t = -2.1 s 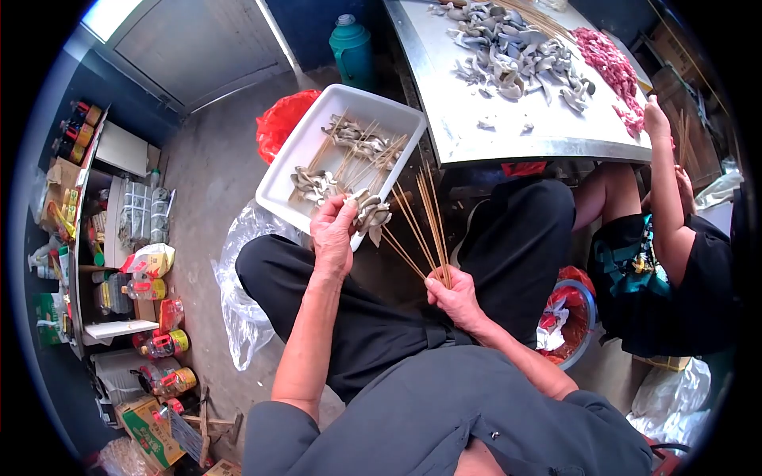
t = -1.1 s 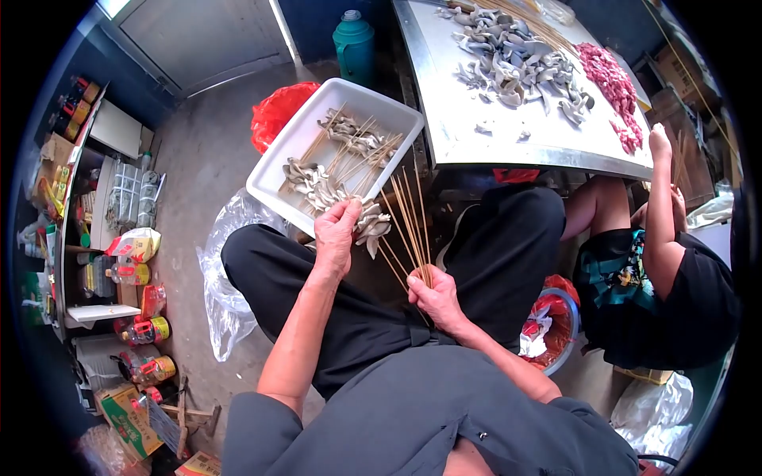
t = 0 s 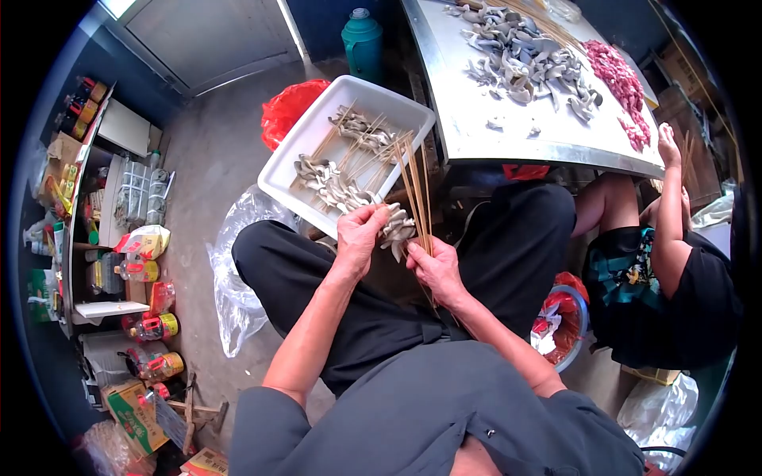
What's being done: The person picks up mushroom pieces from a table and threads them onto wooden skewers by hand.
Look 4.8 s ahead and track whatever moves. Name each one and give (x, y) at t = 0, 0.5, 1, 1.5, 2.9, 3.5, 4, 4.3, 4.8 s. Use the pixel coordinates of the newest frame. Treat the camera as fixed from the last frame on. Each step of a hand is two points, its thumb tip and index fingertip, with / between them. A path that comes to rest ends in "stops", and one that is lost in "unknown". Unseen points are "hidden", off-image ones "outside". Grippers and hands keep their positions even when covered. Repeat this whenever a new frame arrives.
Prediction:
bunch of wooden skewers: (420, 212) (413, 227) (418, 215) (413, 207) (446, 219) (443, 219) (513, 194) (524, 192) (523, 196)
mushroom skewer: (396, 230) (367, 204) (357, 123) (400, 138) hidden hidden hidden hidden hidden
dark gray mushroom piece: hidden hidden hidden hidden hidden (488, 38) (492, 74) (514, 83) hidden
left hand: (387, 210)/(392, 208) (348, 179)/(351, 180) (359, 104)/(359, 109) (407, 126)/(400, 116) (495, 43)/(496, 39) (490, 31)/(488, 33) (489, 67)/(491, 66) (509, 83)/(509, 80) (559, 85)/(550, 79)
right hand: (412, 246)/(409, 251) (415, 257)/(406, 258) (419, 252)/(410, 255) (414, 242)/(406, 248) (449, 253)/(450, 256) (449, 259)/(446, 261) (495, 236)/(492, 237) (505, 231)/(503, 231) (507, 232)/(502, 234)

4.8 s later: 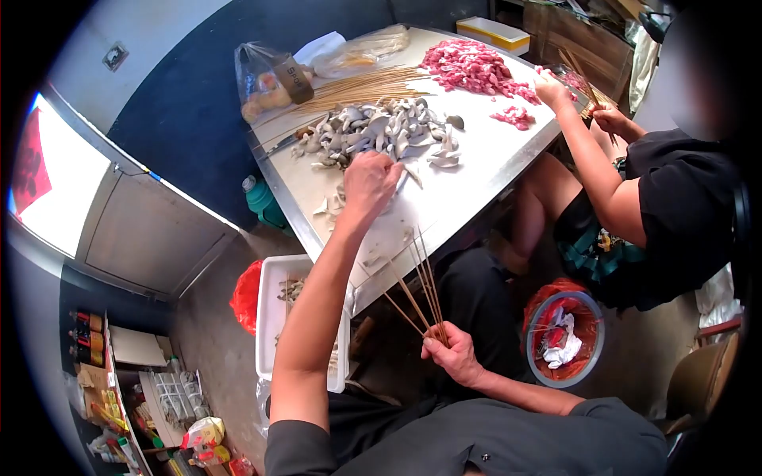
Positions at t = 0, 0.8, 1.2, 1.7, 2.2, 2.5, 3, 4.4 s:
mushroom skewer: hidden hidden hidden hidden hidden (387, 313) (389, 311) (384, 295)
pale mushroom piece: hidden hidden hidden (404, 170) (363, 261) (355, 270) (385, 301) (382, 294)
left hand: (399, 169)/(391, 168) (404, 166)/(405, 160) (434, 165)/(429, 160) (396, 173)/(394, 170) (359, 265)/(358, 256) (340, 271)/(346, 263) (374, 291)/(373, 292) (351, 263)/(343, 252)
right hand: (428, 339)/(428, 340) (433, 348)/(434, 350) (433, 353)/(433, 355) (432, 351)/(434, 354) (425, 345)/(424, 346) (420, 350)/(421, 352) (420, 346)/(421, 348) (420, 342)/(420, 342)

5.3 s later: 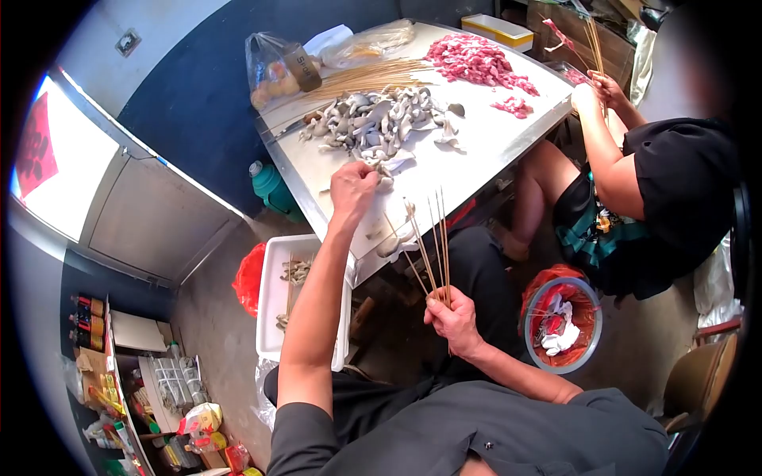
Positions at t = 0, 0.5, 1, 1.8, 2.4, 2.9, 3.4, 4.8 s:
bunch of wooden skewers: (437, 259) (426, 261) (423, 265) (427, 259) (426, 260) (419, 267) (426, 263) (431, 264)
mushroom skewer: (394, 242) (383, 247) (382, 250) (380, 240) (378, 247) (375, 260) (382, 250) (384, 253)
small pale mushroom piece: hidden hidden hidden hidden (353, 219) (353, 225) (368, 232) hidden
left hand: (372, 172)/(371, 173) (353, 203)/(355, 195) (357, 209)/(357, 209) (365, 228)/(368, 217) (346, 208)/(344, 209) (350, 225)/(346, 224) (362, 223)/(363, 221) (363, 212)/(366, 209)
right hand: (431, 300)/(431, 303) (423, 303)/(424, 306) (422, 306)/(423, 309) (424, 299)/(423, 303) (422, 302)/(422, 305) (417, 309)/(418, 311) (422, 304)/(422, 307) (425, 306)/(425, 308)

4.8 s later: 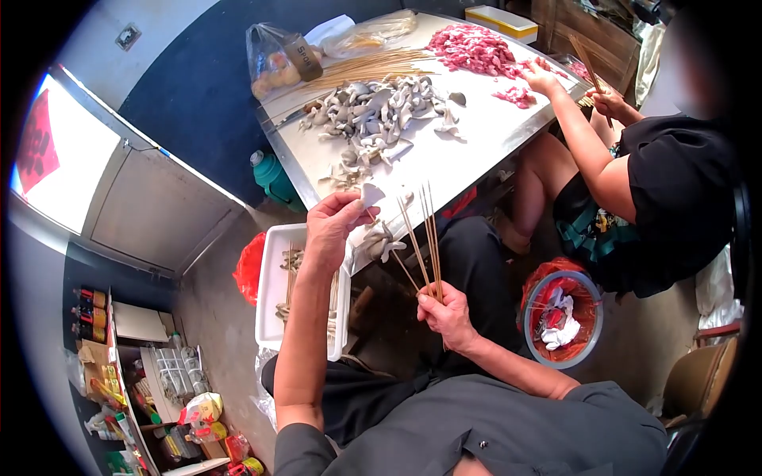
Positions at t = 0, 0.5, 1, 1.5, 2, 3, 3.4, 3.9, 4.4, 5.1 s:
bunch of wooden skewers: (429, 253) (424, 255) (431, 249) (430, 247) (425, 246) (425, 261) (424, 248) (440, 229) (445, 234) (436, 238)
mushroom skewer: (381, 242) (377, 245) (384, 232) (385, 233) (379, 231) (377, 253) (404, 266) (405, 233) (414, 240) (403, 245)
fan-shaped mushroom piece: (370, 194) (364, 200) (380, 217) hidden hidden hidden hidden hidden hidden hidden
small gray mushroom piece: hidden hidden hidden (346, 142) (355, 195) (374, 231) hidden hidden hidden hidden
blue-gray mushroom piece: hidden hidden hidden hidden hidden hidden hidden hidden (408, 143) (378, 203)
left hand: (360, 200)/(363, 197) (353, 209)/(351, 206) (349, 192)/(354, 187) (341, 148)/(342, 140) (355, 200)/(353, 184) (366, 225)/(361, 226) (401, 251)/(394, 248) (389, 187)/(386, 185) (400, 147)/(401, 143) (373, 197)/(376, 195)
right hand: (422, 296)/(422, 298) (419, 297)/(419, 298) (424, 290)/(422, 292) (424, 290)/(423, 291) (420, 290)/(418, 292) (418, 303)/(417, 303) (414, 290)/(407, 287) (424, 266)/(417, 268) (430, 271)/(423, 273) (422, 276)/(416, 277)

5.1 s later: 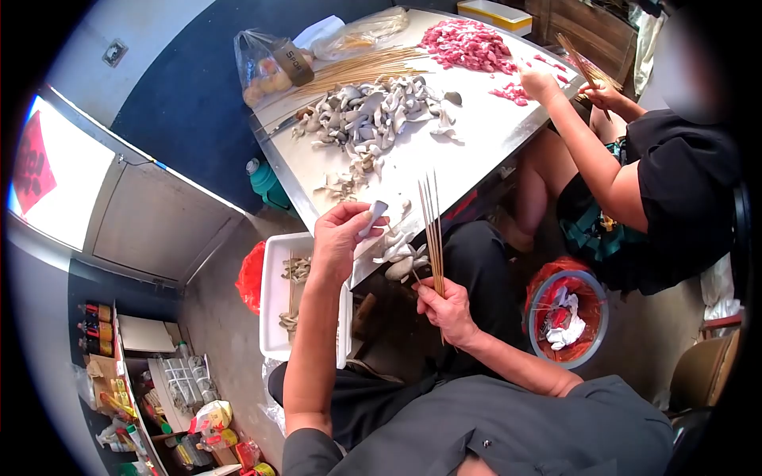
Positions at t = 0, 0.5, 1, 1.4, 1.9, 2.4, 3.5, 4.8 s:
bunch of wooden skewers: (435, 248) (428, 253) (432, 249) (431, 250) (430, 250) (429, 250) hidden (356, 296)
mushroom skewer: (401, 256) (395, 264) (398, 260) (398, 261) (397, 259) (396, 258) (382, 274) (330, 307)
blue-gray mushroom piece: (374, 215) (379, 220) (392, 241) hidden hidden hidden hidden hidden
gray-brown mushroom piece: hidden hidden hidden hidden (334, 139) (336, 179) (360, 242) hidden
left hand: (368, 210)/(371, 207) (372, 222)/(373, 218) (359, 205)/(361, 206) (327, 140)/(326, 132) (331, 147)/(335, 137) (332, 181)/(331, 173) (362, 243)/(360, 234) (320, 312)/(321, 306)

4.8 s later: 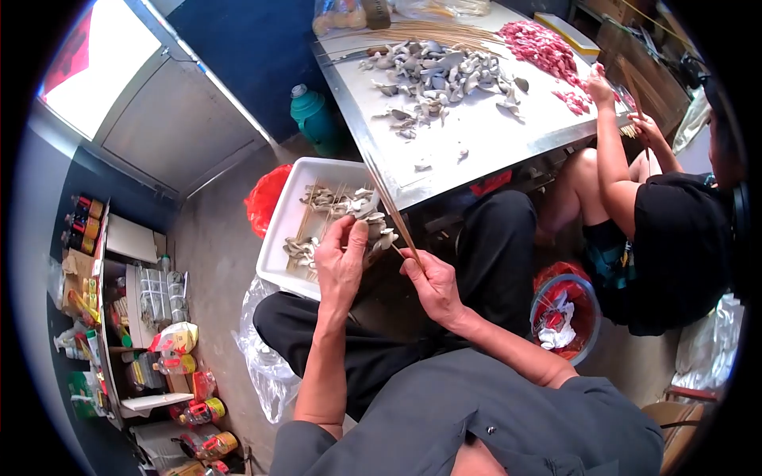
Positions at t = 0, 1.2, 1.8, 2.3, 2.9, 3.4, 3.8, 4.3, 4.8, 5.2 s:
bunch of wooden skewers: (399, 220) (384, 281) (383, 283) (390, 275) (393, 273) (394, 272) (394, 272) (399, 269) stops
mushroom skewer: (369, 224) (304, 259) (300, 261) (301, 260) (302, 257) (302, 258) (305, 258) (320, 258) (324, 263) (335, 264)
left hand: (361, 224)/(358, 221) (312, 263)/(301, 249) (306, 266)/(297, 251) (312, 265)/(303, 251) (312, 262)/(303, 249) (311, 261)/(302, 248) (317, 263)/(307, 249) (327, 264)/(322, 249) (323, 263)/(324, 254) (334, 261)/(334, 251)
right hand: (408, 262)/(404, 254) (399, 311)/(393, 310) (396, 316)/(395, 318) (397, 311)/(398, 313) (397, 311)/(401, 311) (398, 310)/(401, 311) stops

